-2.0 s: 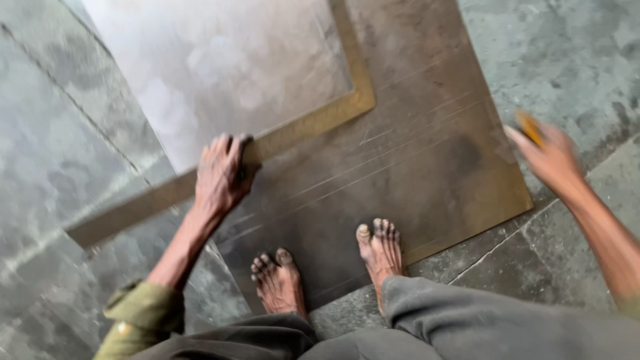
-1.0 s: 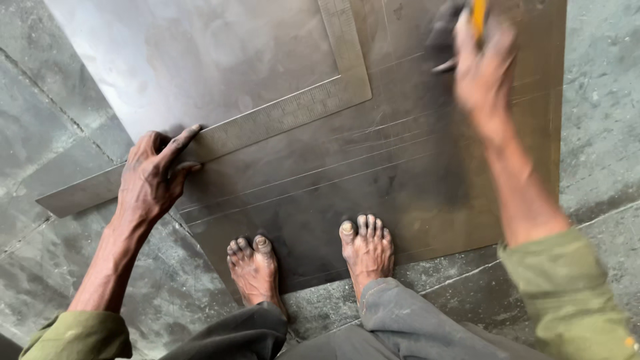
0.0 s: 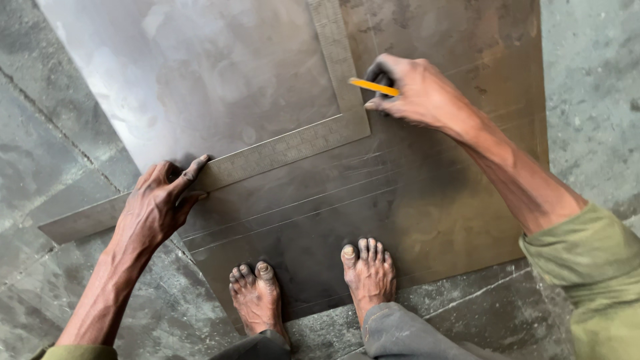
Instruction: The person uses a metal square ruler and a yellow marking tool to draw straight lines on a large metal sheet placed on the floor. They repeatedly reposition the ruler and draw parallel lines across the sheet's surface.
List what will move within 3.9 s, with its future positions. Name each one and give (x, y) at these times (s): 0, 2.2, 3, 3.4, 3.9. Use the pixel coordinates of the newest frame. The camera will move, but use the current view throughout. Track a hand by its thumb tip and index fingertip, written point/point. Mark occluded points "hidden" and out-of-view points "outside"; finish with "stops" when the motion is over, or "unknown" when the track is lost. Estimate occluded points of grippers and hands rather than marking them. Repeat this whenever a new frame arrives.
L-shaped metal square ruler: (277, 151) (264, 155) (262, 157) (256, 161) (254, 161)
yellow marking tool: (376, 87) (369, 70) (374, 75) (365, 81) (361, 83)
left hand: (202, 196)/(207, 156) (120, 221)/(96, 200) stops
right hand: (367, 106)/(376, 79) (349, 130)/(368, 82) (361, 121)/(382, 72) stops

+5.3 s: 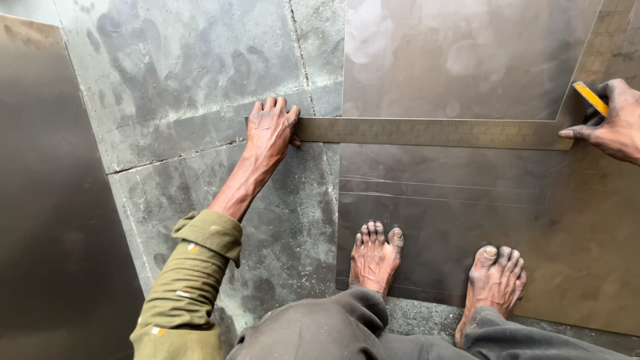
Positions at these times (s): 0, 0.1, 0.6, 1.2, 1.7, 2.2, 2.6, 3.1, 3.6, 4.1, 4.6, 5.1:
L-shaped metal square ruler: (450, 133) (449, 133) (451, 131) (451, 136) (450, 132) (450, 131) (450, 132) (450, 133) (449, 131) (472, 125) (504, 138) (504, 139)
yellow marking tool: (592, 98) (591, 97) (590, 99) (578, 107) (579, 101) (584, 104) (580, 105) (583, 104) (582, 104) (610, 91) (636, 113) (636, 116)
left hand: (298, 145)/(290, 114) (298, 144)/(290, 114) (298, 142)/(292, 116) (298, 142)/(293, 119) (298, 140)/(291, 114) (288, 125)/(291, 111) (307, 130)/(311, 114) (316, 136)/(325, 106) (433, 143)/(435, 107) (415, 140)/(442, 102) (449, 153)/(476, 118) (443, 152)/(467, 119)
right hand: (564, 133)/(602, 103) (563, 132)/(602, 102) (563, 133)/(605, 99) (559, 134)/(597, 100) (559, 133)/(600, 99) (563, 132)/(605, 99) (560, 134)/(600, 95) (562, 135)/(602, 99) (559, 132)/(600, 95) (589, 109)/(626, 72) (608, 133)/(637, 106) (604, 134)/(631, 101)

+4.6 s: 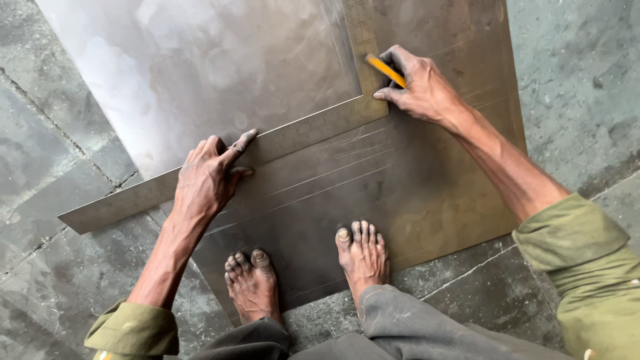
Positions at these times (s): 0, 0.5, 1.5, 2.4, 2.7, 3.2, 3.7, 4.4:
yellow marking tool: (387, 71) (385, 74) (426, 68) (416, 133) (385, 139) (392, 142) (390, 145) (374, 140)
right hand: (376, 97)/(386, 64) (371, 100)/(376, 63) (420, 80)/(425, 60) (400, 138)/(398, 119) (372, 147)/(369, 130) (380, 149)/(377, 132) (379, 153)/(377, 137) (362, 147)/(361, 133)

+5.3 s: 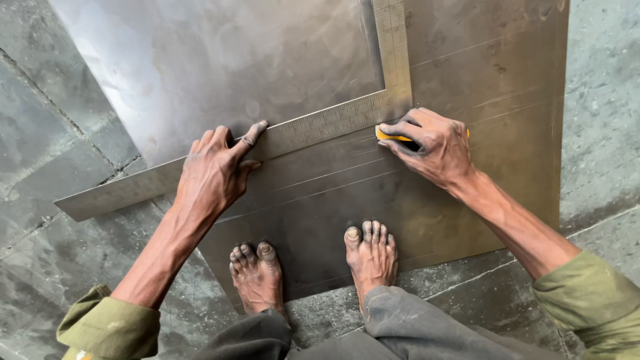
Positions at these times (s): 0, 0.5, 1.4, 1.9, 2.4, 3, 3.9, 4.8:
L-shaped metal square ruler: (306, 130) (306, 133) (283, 139) (278, 142) (274, 144) (248, 152) (238, 156) (235, 153)
yellow marking tool: (395, 135) (395, 138) (372, 61) (370, 65) (365, 79) (367, 83) (259, 180) (258, 176)
left hand: (254, 163)/(263, 120) (253, 166)/(262, 122) (229, 177)/(234, 138) (223, 178)/(226, 137) (212, 180)/(200, 132) (151, 201)/(147, 165) (144, 193)/(150, 161) (147, 194)/(146, 159)
right hand: (388, 143)/(389, 128) (383, 144)/(384, 129) (373, 98)/(383, 67) (363, 102)/(379, 70) (364, 111)/(381, 68) (360, 112)/(374, 65) (251, 188)/(251, 175) (252, 181)/(255, 171)

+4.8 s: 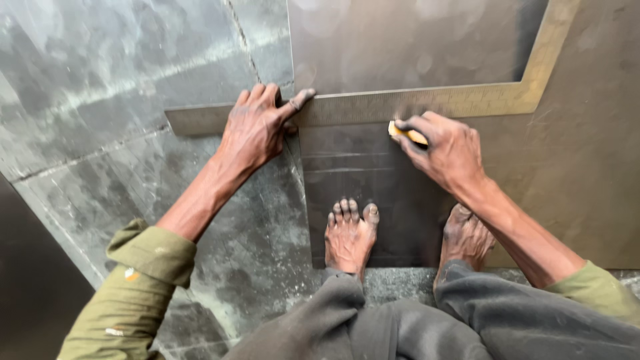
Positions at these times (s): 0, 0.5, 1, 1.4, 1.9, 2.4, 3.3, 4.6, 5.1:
L-shaped metal square ruler: (398, 104) (399, 104) (397, 107) (398, 106) (399, 105) (393, 106) (437, 81) outside outside
yellow marking tool: (409, 134) (401, 137) (392, 163) (398, 136) (398, 185) (402, 138) (603, 67) outside outside
left hand: (290, 124)/(309, 87) (282, 123)/(309, 87) (290, 123)/(309, 87) (285, 124)/(307, 90) (287, 122)/(307, 85) (286, 125)/(307, 87) (293, 107)/(329, 59) outside outside
right hand: (400, 137)/(406, 128) (395, 146)/(394, 131) (378, 172)/(386, 160) (389, 142)/(392, 129) (395, 192)/(398, 178) (395, 146)/(395, 130) (579, 70)/(609, 53) outside outside

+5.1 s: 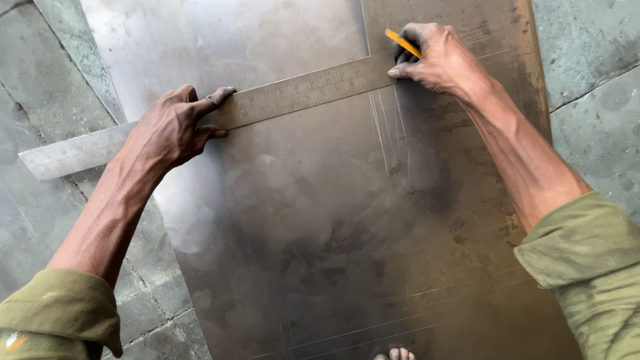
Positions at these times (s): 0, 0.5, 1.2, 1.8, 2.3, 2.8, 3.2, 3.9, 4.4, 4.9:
L-shaped metal square ruler: (288, 95) (288, 95) (286, 95) (282, 96) (283, 95) (283, 106) (278, 97) (259, 103) (258, 107) (253, 107)
yellow marking tool: (404, 43) (404, 47) (395, 96) (383, 105) (378, 111) (381, 112) (375, 88) (364, 45) (363, 46) (355, 54)
left hand: (224, 132)/(228, 90) (220, 130)/(225, 90) (220, 130)/(226, 90) (221, 131)/(226, 90) (218, 133)/(230, 93) (219, 133)/(228, 92) (217, 129)/(222, 87) (188, 141)/(189, 100) (186, 143)/(189, 104) (146, 155)/(151, 107)
right hand: (390, 72)/(405, 55) (389, 74)/(403, 58) (377, 97)/(382, 83) (367, 113)/(375, 96) (366, 154)/(373, 135) (366, 112)/(377, 101) (407, 214)/(420, 180) (350, 70)/(365, 53) (352, 75)/(367, 57) (355, 80)/(367, 47)

